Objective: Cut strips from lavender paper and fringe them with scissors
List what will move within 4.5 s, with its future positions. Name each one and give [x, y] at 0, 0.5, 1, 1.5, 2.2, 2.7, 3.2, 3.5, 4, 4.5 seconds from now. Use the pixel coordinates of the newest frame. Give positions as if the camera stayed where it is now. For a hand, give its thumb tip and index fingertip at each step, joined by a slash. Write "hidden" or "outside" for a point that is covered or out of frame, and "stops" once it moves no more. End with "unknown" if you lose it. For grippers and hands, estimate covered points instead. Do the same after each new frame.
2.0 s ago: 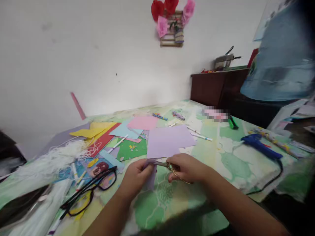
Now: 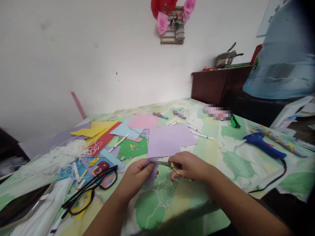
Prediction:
small fringed lavender paper strip: [153, 174] [151, 175] [149, 169] [151, 174] [151, 176] [151, 175] [153, 172] [153, 173] [149, 168] [153, 173]
left hand: [155, 164]/[156, 172] [155, 165]/[154, 173] [152, 160]/[152, 169] [155, 162]/[156, 168] [156, 165]/[157, 169] [155, 164]/[155, 171] [154, 164]/[156, 170] [154, 164]/[156, 170] [152, 160]/[153, 165] [155, 165]/[155, 173]

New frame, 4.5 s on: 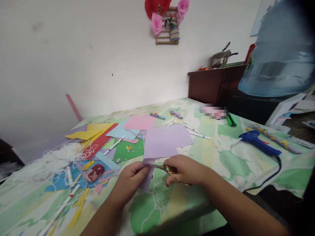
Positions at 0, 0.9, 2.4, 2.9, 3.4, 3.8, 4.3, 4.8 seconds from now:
small fringed lavender paper strip: [147, 175] [145, 171] [148, 173] [146, 173] [145, 172] [145, 173] [145, 172] [139, 163]
left hand: [150, 167]/[149, 175] [147, 165]/[148, 172] [150, 167]/[149, 177] [147, 166]/[149, 173] [147, 165]/[148, 172] [147, 166]/[148, 172] [145, 165]/[146, 174] [142, 161]/[144, 161]
right hand: [165, 188]/[171, 176] [167, 184]/[170, 174] [164, 187]/[168, 175] [164, 186]/[168, 174] [165, 185]/[168, 174] [165, 185]/[168, 174] [164, 184]/[169, 174] [166, 181]/[170, 171]

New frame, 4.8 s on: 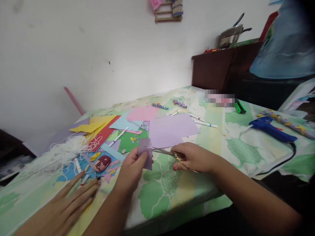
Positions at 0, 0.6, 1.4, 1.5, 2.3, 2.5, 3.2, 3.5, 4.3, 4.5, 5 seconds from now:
small fringed lavender paper strip: [146, 153] [154, 164] [154, 165] [154, 165] [144, 153] [147, 153] [153, 157] stops
left hand: [148, 151]/[150, 151] [157, 157]/[159, 157] [157, 159]/[158, 162] [158, 159]/[158, 162] [147, 149]/[149, 153] [149, 150]/[151, 155] [157, 153]/[158, 161] stops

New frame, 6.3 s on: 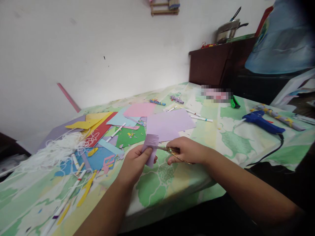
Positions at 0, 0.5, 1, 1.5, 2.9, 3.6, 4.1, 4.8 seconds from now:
small fringed lavender paper strip: [151, 149] [149, 150] [149, 147] [144, 144] [148, 148] [144, 142] [148, 145] [149, 147]
left hand: [153, 147]/[154, 155] [151, 146]/[153, 154] [152, 146]/[154, 152] [146, 144]/[149, 150] [149, 148]/[150, 158] [146, 143]/[148, 147] [151, 145]/[153, 152] [152, 146]/[154, 152]
right hand: [169, 165]/[174, 156] [168, 164]/[174, 156] [168, 162]/[174, 155] [168, 162]/[174, 155] [166, 166]/[174, 157] [168, 158]/[173, 153] [168, 162]/[174, 156] [168, 164]/[176, 157]

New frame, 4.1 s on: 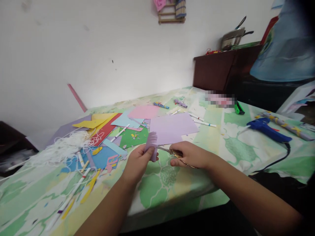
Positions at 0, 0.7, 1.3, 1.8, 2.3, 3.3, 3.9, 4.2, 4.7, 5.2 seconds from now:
left hand: [155, 147]/[157, 154] [156, 148]/[158, 154] [156, 149]/[157, 156] [156, 151]/[156, 156] [152, 146]/[152, 151] [154, 147]/[154, 153] [156, 148]/[156, 156] [155, 148]/[156, 156] [154, 149]/[155, 157] [152, 146]/[152, 145]

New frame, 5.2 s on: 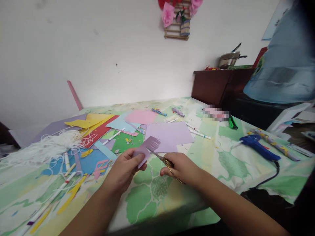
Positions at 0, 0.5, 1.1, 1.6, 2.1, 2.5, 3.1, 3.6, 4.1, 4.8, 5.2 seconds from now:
small fringed lavender paper strip: [146, 149] [133, 141] [136, 144] [141, 148] [143, 158] [141, 155] [135, 148] [136, 149] [135, 148] [135, 147] [138, 149]
gold-handled scissors: [165, 161] [159, 163] [161, 166] [161, 164] [164, 166] [166, 162] [165, 159] [165, 157] [161, 158] [190, 138] [178, 150]
left hand: [145, 154]/[145, 153] [134, 146]/[132, 144] [138, 148]/[138, 145] [142, 153]/[140, 152] [149, 159]/[151, 157] [148, 156]/[149, 157] [142, 152]/[141, 151] [142, 153]/[142, 152] [139, 151]/[139, 149] [140, 150]/[140, 149] [140, 152]/[141, 155]
right hand: [159, 174]/[165, 168] [154, 178]/[164, 172] [155, 178]/[165, 172] [155, 177]/[166, 172] [158, 182]/[168, 173] [162, 178]/[168, 169] [166, 172]/[165, 161] [165, 169]/[173, 160] [161, 173]/[169, 161] [184, 140]/[183, 140] [169, 151]/[180, 153]

